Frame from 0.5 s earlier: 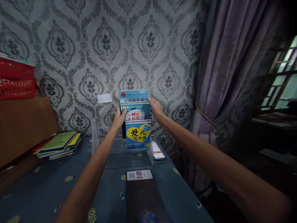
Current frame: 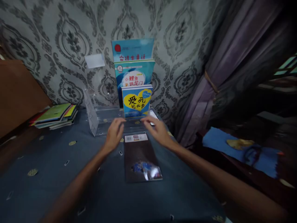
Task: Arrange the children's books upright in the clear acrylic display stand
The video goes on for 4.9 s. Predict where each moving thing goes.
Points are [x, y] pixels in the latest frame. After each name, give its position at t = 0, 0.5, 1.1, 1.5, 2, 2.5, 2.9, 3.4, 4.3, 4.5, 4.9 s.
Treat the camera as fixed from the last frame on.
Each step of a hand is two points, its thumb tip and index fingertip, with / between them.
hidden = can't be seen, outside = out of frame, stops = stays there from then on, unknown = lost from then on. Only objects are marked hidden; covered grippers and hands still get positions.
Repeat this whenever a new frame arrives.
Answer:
purple-blue book with gold title and dark back cover: [141, 156] [141, 159] [140, 158] [140, 157] [140, 157] [136, 158] [129, 153] [129, 150] [129, 154] [130, 154] [137, 152]
left hand: [123, 123]/[126, 120] [127, 143]/[132, 139] [127, 143]/[132, 139] [128, 144]/[132, 139] [127, 144]/[132, 139] [128, 142]/[135, 139] [141, 153]/[139, 143] [141, 156]/[139, 146] [126, 147]/[128, 141] [127, 148]/[127, 141] [130, 149]/[129, 142]
right hand: [144, 120]/[139, 118] [136, 144]/[133, 137] [143, 141]/[140, 136] [151, 161]/[145, 152] [155, 180]/[149, 165] [138, 188]/[138, 173] [139, 167]/[134, 163] [150, 137]/[145, 135] [146, 150]/[144, 150] [147, 146]/[144, 146] [147, 138]/[142, 136]

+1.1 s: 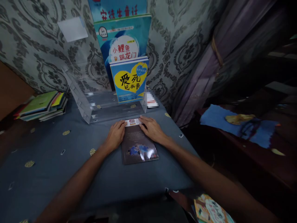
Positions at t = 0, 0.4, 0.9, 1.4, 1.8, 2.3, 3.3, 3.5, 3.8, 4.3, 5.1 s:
purple-blue book with gold title and dark back cover: [137, 141] [137, 140] [137, 140] [133, 142] [126, 138] [126, 134] [125, 139] [127, 138] [134, 135] stops
left hand: [123, 128]/[128, 124] [124, 129]/[128, 124] [124, 129]/[128, 124] [124, 127]/[131, 123] [138, 136]/[135, 127] [138, 139]/[135, 129] [122, 132]/[124, 126] [123, 133]/[123, 126] [126, 133]/[126, 127] [146, 158]/[146, 145] [144, 155]/[145, 147]
right hand: [140, 124]/[137, 120] [148, 143]/[142, 135] [152, 159]/[146, 147] [136, 168]/[135, 156] [136, 150]/[130, 147] [147, 119]/[142, 118] [143, 133]/[141, 133] [144, 129]/[141, 129] [143, 121]/[139, 120] [146, 128]/[140, 127] [154, 154]/[146, 152]

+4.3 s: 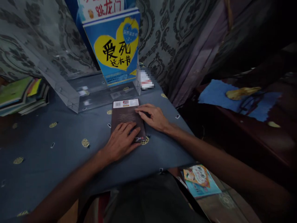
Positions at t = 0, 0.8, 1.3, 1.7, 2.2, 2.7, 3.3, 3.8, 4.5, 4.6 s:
purple-blue book with gold title and dark back cover: [128, 120] [128, 121] [126, 121] [126, 122] [129, 122] [131, 119] [135, 115] [123, 113] [124, 123] [123, 123]
left hand: [141, 143]/[141, 130] [139, 141]/[139, 133] [119, 122]/[119, 114] [114, 121]/[116, 112] [106, 117]/[108, 109] [113, 120]/[123, 113] [119, 123]/[120, 119] [107, 111]/[117, 111] [114, 114]/[110, 109] [114, 115]/[111, 109]
right hand: [140, 113]/[133, 111] [149, 139]/[141, 138] [146, 143]/[140, 142] [139, 142]/[134, 133] [140, 149]/[134, 129] [149, 138]/[137, 128] [153, 123]/[149, 108] [138, 95]/[133, 89] [133, 101]/[134, 99] [133, 102]/[134, 100]

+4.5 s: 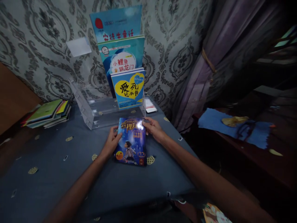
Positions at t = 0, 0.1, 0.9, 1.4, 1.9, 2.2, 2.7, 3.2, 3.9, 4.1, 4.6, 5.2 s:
purple-blue book with gold title and dark back cover: [131, 141] [130, 141] [133, 144] [133, 144] [133, 143] [133, 145] [132, 144] [133, 143] [133, 142] [133, 143] [132, 144] [139, 143]
left hand: [124, 131]/[121, 128] [123, 133]/[121, 128] [140, 128]/[144, 124] [139, 125]/[143, 124] [139, 125]/[144, 123] [139, 126]/[143, 123] [133, 127]/[135, 123] [149, 169]/[150, 150] [145, 165]/[145, 156] [141, 163]/[143, 156] [126, 141]/[124, 132] [128, 143]/[126, 134]
right hand: [140, 122]/[141, 121] [140, 123]/[141, 122] [151, 120]/[147, 118] [151, 119]/[147, 118] [152, 118]/[147, 117] [148, 121]/[144, 119] [144, 124]/[141, 117] [142, 126]/[138, 119] [139, 131]/[136, 123] [138, 141]/[136, 131] [141, 166]/[138, 147] [135, 132]/[134, 124]

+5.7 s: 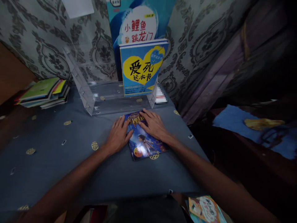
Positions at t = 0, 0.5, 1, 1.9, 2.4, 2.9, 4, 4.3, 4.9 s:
purple-blue book with gold title and dark back cover: [144, 135] [143, 136] [127, 142] [127, 139] [126, 139] [127, 138] [131, 141] stops
left hand: [132, 130]/[130, 121] [131, 130]/[130, 121] [129, 126]/[131, 121] [144, 136]/[140, 132] [144, 137]/[139, 130] [145, 139]/[139, 129] [137, 168]/[139, 152] [136, 166]/[139, 154] [134, 169]/[137, 153]
right hand: [139, 121]/[139, 113] [143, 118]/[140, 112] [150, 114]/[147, 119] [151, 115]/[148, 121] [155, 111]/[149, 116] [148, 120]/[152, 129] [145, 121]/[141, 118] [145, 122]/[140, 119] [139, 165]/[136, 132]

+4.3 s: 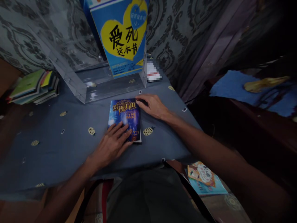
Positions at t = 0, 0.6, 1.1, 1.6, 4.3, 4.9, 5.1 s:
purple-blue book with gold title and dark back cover: [124, 121] [125, 122] [124, 123] [124, 122] [123, 120] [119, 104] [119, 89]
left hand: [130, 143]/[133, 132] [129, 145]/[131, 132] [119, 130]/[121, 121] [109, 112]/[110, 105] [123, 123]/[124, 116] [112, 118]/[112, 120] [113, 103]/[112, 103]
right hand: [136, 101]/[132, 99] [134, 142]/[129, 113] [134, 143]/[128, 117] [125, 118]/[127, 105] [139, 120]/[135, 103] [135, 103]/[131, 94] [134, 90]/[131, 82]

